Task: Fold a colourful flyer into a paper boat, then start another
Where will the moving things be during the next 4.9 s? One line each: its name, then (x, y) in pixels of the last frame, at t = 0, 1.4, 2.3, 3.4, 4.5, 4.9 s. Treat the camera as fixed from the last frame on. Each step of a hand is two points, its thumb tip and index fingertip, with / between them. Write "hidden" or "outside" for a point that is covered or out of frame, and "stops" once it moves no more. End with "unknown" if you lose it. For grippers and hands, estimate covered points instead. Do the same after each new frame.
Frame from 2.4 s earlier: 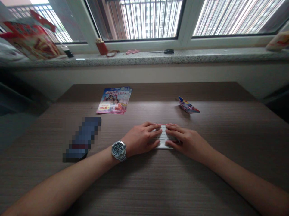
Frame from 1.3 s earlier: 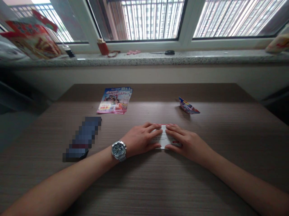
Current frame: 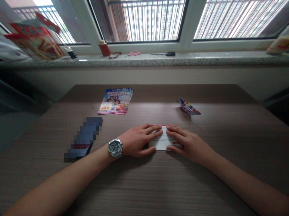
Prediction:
left hand: (156, 149)/(165, 133) (158, 144)/(164, 136) (156, 138)/(161, 128) (156, 137)/(161, 127) (158, 141)/(164, 129) (159, 142)/(164, 129)
right hand: (170, 146)/(165, 133) (176, 134)/(170, 127) (175, 137)/(168, 130) (175, 136)/(168, 130) (176, 135)/(170, 129) (177, 135)/(173, 131)

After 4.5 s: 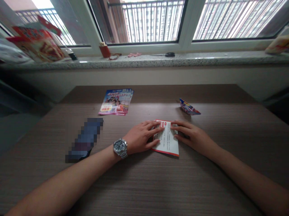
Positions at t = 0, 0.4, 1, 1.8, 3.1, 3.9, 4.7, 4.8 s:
right hand: (176, 135)/(170, 129) (177, 135)/(173, 131) (179, 135)/(177, 134) (178, 139)/(177, 135) (178, 134)/(179, 135) (178, 123)/(179, 125) (179, 120)/(179, 123) (179, 121)/(179, 122)

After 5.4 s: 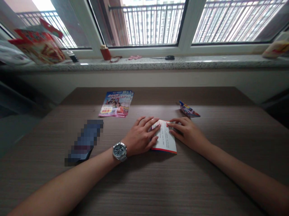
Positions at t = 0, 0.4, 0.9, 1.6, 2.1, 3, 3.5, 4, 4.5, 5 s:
red and white folded flyer: (164, 136) (160, 135) (159, 133) stops
left hand: (157, 138)/(161, 127) (159, 144)/(166, 134) stops
right hand: (171, 130)/(167, 125) (167, 128)/(163, 124) (168, 126)/(166, 123) (168, 126)/(169, 126) (169, 135)/(170, 136) (172, 136)/(171, 136) (169, 128)/(169, 129) (167, 118)/(168, 119) (168, 117)/(169, 119) (168, 124)/(169, 124)

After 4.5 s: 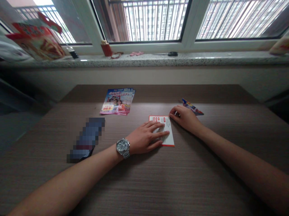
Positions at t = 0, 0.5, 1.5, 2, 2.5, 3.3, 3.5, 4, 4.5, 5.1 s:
right hand: (171, 115)/(172, 116) (171, 121)/(172, 122) (175, 143)/(175, 144) (176, 140)/(175, 141) (173, 132)/(173, 133) (171, 120)/(172, 121) (171, 117)/(172, 119) (170, 115)/(172, 116) (172, 123)/(171, 123) (174, 135)/(169, 128)

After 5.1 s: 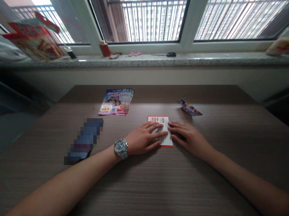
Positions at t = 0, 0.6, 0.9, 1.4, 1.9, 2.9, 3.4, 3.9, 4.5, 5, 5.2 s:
right hand: (173, 136)/(167, 129) (172, 136)/(167, 129) (173, 136)/(167, 129) (174, 139)/(167, 131) (174, 146)/(168, 133) (174, 145)/(168, 135) (176, 140)/(168, 136) (178, 136)/(170, 135) (178, 137)/(172, 134) stops

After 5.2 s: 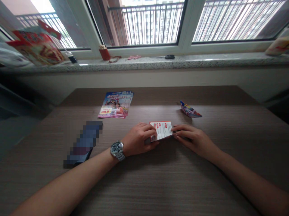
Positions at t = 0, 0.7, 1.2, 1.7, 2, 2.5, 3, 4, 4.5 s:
red and white folded flyer: (162, 131) (163, 131) (164, 131) (164, 131) (164, 131) (165, 132) (164, 132) (167, 140) (166, 140)
left hand: (157, 143)/(157, 138) (155, 136)/(157, 127) (158, 138)/(165, 130) (159, 140)/(164, 130) (158, 140)/(165, 130) (159, 141)/(164, 132) (162, 147)/(170, 136) (162, 146)/(169, 140) (160, 138)/(159, 132)
right hand: (178, 137)/(172, 137) (177, 135)/(176, 138) (176, 134)/(176, 138) (176, 133)/(175, 129) (174, 137)/(169, 128) (174, 141)/(167, 130) (174, 141)/(167, 130) (173, 136)/(173, 132) (173, 136)/(173, 133)

